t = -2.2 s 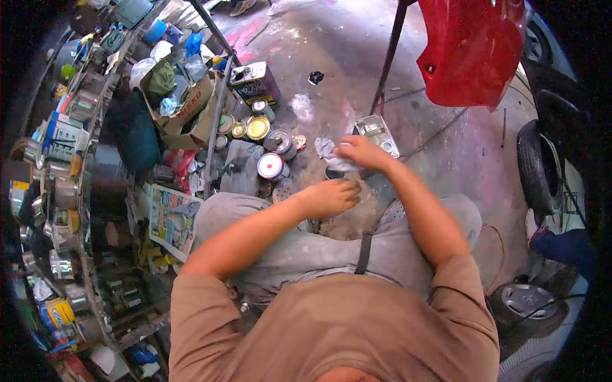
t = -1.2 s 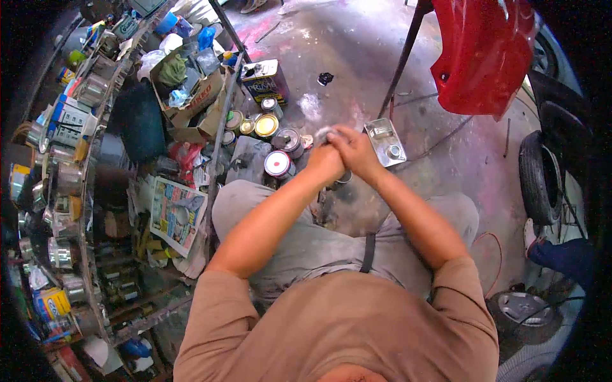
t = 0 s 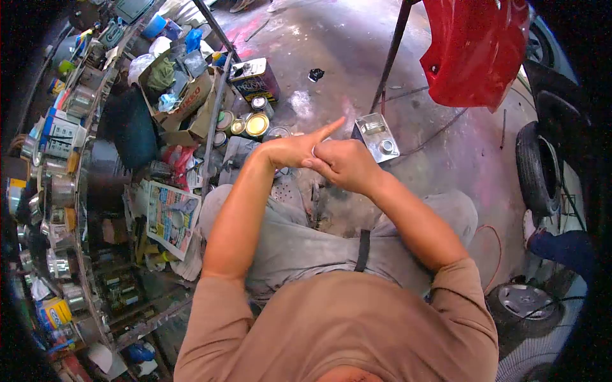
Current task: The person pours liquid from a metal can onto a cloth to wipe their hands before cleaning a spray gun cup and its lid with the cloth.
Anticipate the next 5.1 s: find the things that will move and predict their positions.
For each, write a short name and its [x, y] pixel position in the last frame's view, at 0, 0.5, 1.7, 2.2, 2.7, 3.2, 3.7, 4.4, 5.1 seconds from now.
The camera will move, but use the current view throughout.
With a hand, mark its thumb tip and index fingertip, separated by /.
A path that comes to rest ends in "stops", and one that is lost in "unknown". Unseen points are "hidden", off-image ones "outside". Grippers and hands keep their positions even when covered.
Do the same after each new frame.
grey-white wiping cloth: [315, 151] [321, 114] [355, 143] [340, 148] [318, 110] [315, 107] [323, 98] [321, 108] [367, 126]
left hand: [325, 168]/[336, 118] [329, 138]/[313, 105] [334, 132]/[312, 75] [338, 126]/[322, 82] [275, 92]/[307, 86] [296, 93]/[314, 87] [305, 97]/[318, 96] [299, 72]/[332, 64] [363, 119]/[366, 112]
right hand: [312, 160]/[325, 159] [323, 136]/[324, 123] [350, 104]/[340, 125] [339, 110]/[333, 117] [313, 143]/[308, 121] [320, 128]/[317, 106] [321, 129]/[313, 108] [388, 73]/[327, 71] [381, 92]/[355, 103]

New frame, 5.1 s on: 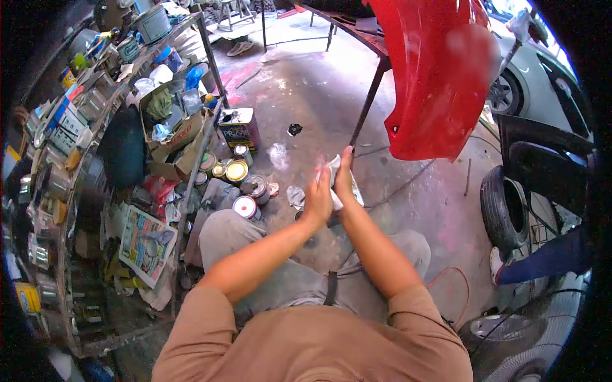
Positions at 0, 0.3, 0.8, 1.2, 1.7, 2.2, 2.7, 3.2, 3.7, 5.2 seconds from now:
grey-white wiping cloth: [335, 178] [329, 180] [303, 160] [328, 163] [307, 170] [317, 186] [325, 173] [316, 166] hidden [304, 190]
left hand: [332, 172]/[335, 165] [335, 179]/[326, 161] [307, 156]/[305, 149] [326, 170]/[328, 171] [306, 167]/[315, 147] [320, 168]/[319, 170] [323, 167]/[328, 166] [316, 170]/[311, 162] [319, 187]/[317, 174] [303, 174]/[307, 171]
right hand: [349, 149]/[327, 158] [326, 160]/[344, 154] [304, 182]/[327, 154] [318, 166]/[332, 150] [317, 167]/[328, 161] [316, 175]/[336, 148] [318, 171]/[335, 151] [310, 197]/[320, 165] [303, 208]/[309, 185] [301, 215]/[299, 214]

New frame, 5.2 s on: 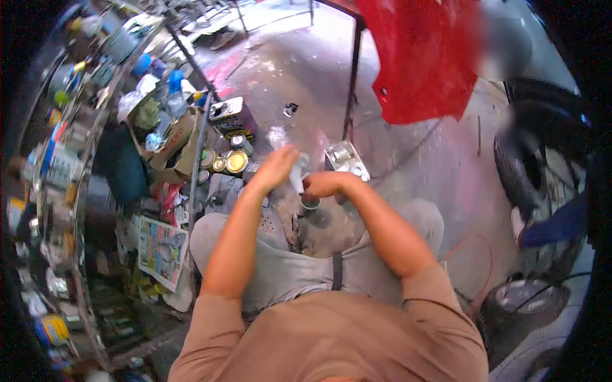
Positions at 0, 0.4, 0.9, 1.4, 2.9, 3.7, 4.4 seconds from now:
grey-white wiping cloth: [299, 172] [293, 158] [319, 164] hidden [328, 162] hidden hidden
rectangular blue metal can with silver top: [347, 162] [347, 162] [347, 162] [347, 162] [347, 162] [337, 157] [335, 164]
left hand: [295, 156]/[299, 152] [283, 134]/[297, 121] [301, 148]/[311, 141] [286, 137]/[309, 132] [297, 162]/[296, 157] [305, 223]/[299, 226] [300, 213]/[291, 207]
right hand: [301, 199]/[301, 198] [341, 121]/[298, 117] [305, 102]/[297, 92] [298, 141]/[296, 130] [336, 145]/[324, 156] [354, 161]/[351, 154] [337, 178]/[339, 147]

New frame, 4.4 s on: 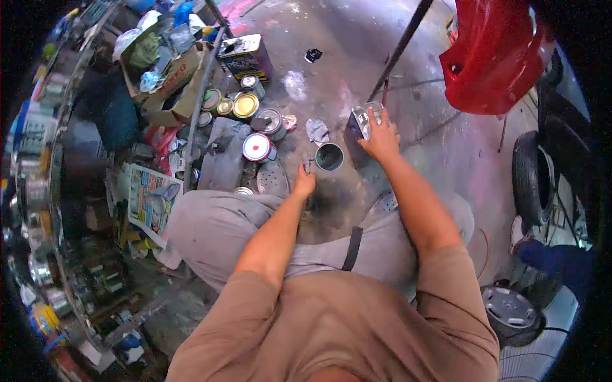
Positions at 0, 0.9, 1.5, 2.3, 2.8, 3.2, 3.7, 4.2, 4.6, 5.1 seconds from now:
grey-white wiping cloth: hidden [370, 137] [371, 123] [385, 87] [356, 89] [349, 93] [348, 88] [368, 75] [340, 71] [334, 80]
rectangular blue metal can with silver top: [367, 129] [368, 142] stops
spray gun with grey metal cup: [326, 159] [327, 133] [312, 66] [317, 53] [328, 65] [320, 66] [331, 64] [317, 59] [309, 56] [303, 52]
left hand: [313, 173]/[302, 164] [319, 147]/[290, 136] [295, 82]/[261, 51] [303, 67]/[259, 43] [312, 81]/[270, 36] [305, 80]/[265, 38] [314, 76]/[271, 35] [302, 70]/[257, 44] [299, 72]/[248, 42] [295, 70]/[242, 41]
right hand: [363, 143]/[372, 109] [365, 154]/[380, 118] [383, 125]/[383, 120] [392, 94]/[396, 76] [356, 118]/[343, 100] [348, 120]/[339, 98] [331, 106]/[325, 93] [360, 106]/[346, 83] [322, 79]/[324, 71] [335, 83]/[327, 81]

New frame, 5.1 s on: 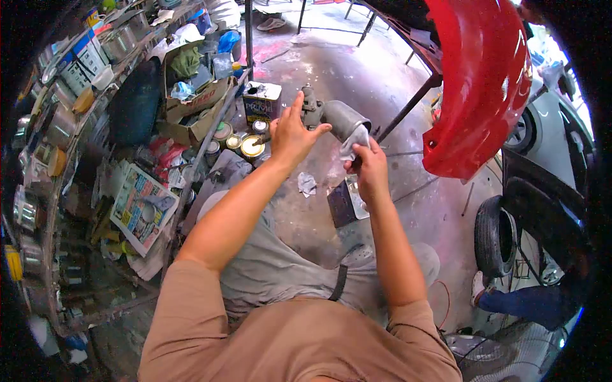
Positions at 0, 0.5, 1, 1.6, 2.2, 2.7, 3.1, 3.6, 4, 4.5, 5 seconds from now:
grey-white wiping cloth: [355, 142] [349, 156] [359, 159] [332, 201] [360, 162] [378, 203] [391, 181] [357, 179] [368, 178] hidden hidden
spray gun with grey metal cup: [338, 117] [334, 130] [336, 167] [333, 220] [336, 165] [347, 157] [356, 160] [360, 164] [334, 205] [322, 209] [311, 204]
left hand: [329, 129]/[298, 94] [324, 135]/[294, 105] [323, 163]/[307, 141] [322, 204]/[320, 193] [325, 163]/[309, 139] [328, 153]/[310, 131] [331, 159]/[317, 139] [335, 169]/[313, 141] [318, 222]/[304, 204] [307, 226]/[299, 212] [301, 221]/[287, 211]
right hand: [356, 144]/[349, 141] [349, 155]/[347, 153] [361, 169]/[363, 162] [344, 214]/[327, 206] [361, 162]/[363, 168] [382, 194]/[370, 188] [391, 186]/[396, 174] [359, 182]/[358, 169] [376, 175]/[374, 166] [353, 195]/[370, 177] [355, 204]/[354, 177]

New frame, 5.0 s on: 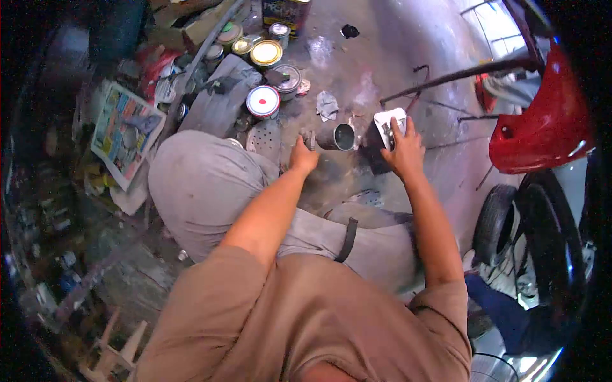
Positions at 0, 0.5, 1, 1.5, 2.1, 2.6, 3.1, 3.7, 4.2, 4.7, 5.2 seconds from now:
grey-white wiping cloth: hidden hidden hidden hidden hidden hidden [389, 135] [399, 140] [383, 142] [426, 139] [420, 141]
rectangular blue metal can with silver top: [386, 137] [415, 170] [426, 176] [408, 168] [373, 138] [367, 135] [370, 145] stops
spray gun with grey metal cup: [333, 138] [344, 157] [356, 166] [353, 159] [346, 175] [348, 198] stops
round metal spray cup lid: [129, 137] [129, 137] [129, 137] [129, 137] [129, 137] hidden hidden [129, 131] [133, 94] [406, 99] [410, 122]
left hand: [314, 152]/[299, 136] [328, 165]/[314, 149] [339, 168]/[324, 152] [338, 167]/[322, 151] [320, 176]/[316, 160] [323, 191]/[326, 179] [233, 59]/[231, 39] [144, 135]/[123, 122] [129, 81]/[134, 80] [410, 77]/[419, 93] [418, 101]/[430, 123]
right hand: [387, 152]/[394, 119] [383, 168]/[376, 146] [389, 171]/[391, 155] [389, 176]/[383, 150] [372, 150]/[398, 124] [367, 154]/[395, 126] [387, 143]/[400, 129] [399, 142]/[401, 136] [392, 132]/[388, 120] [441, 132]/[436, 119] [415, 155]/[426, 144]

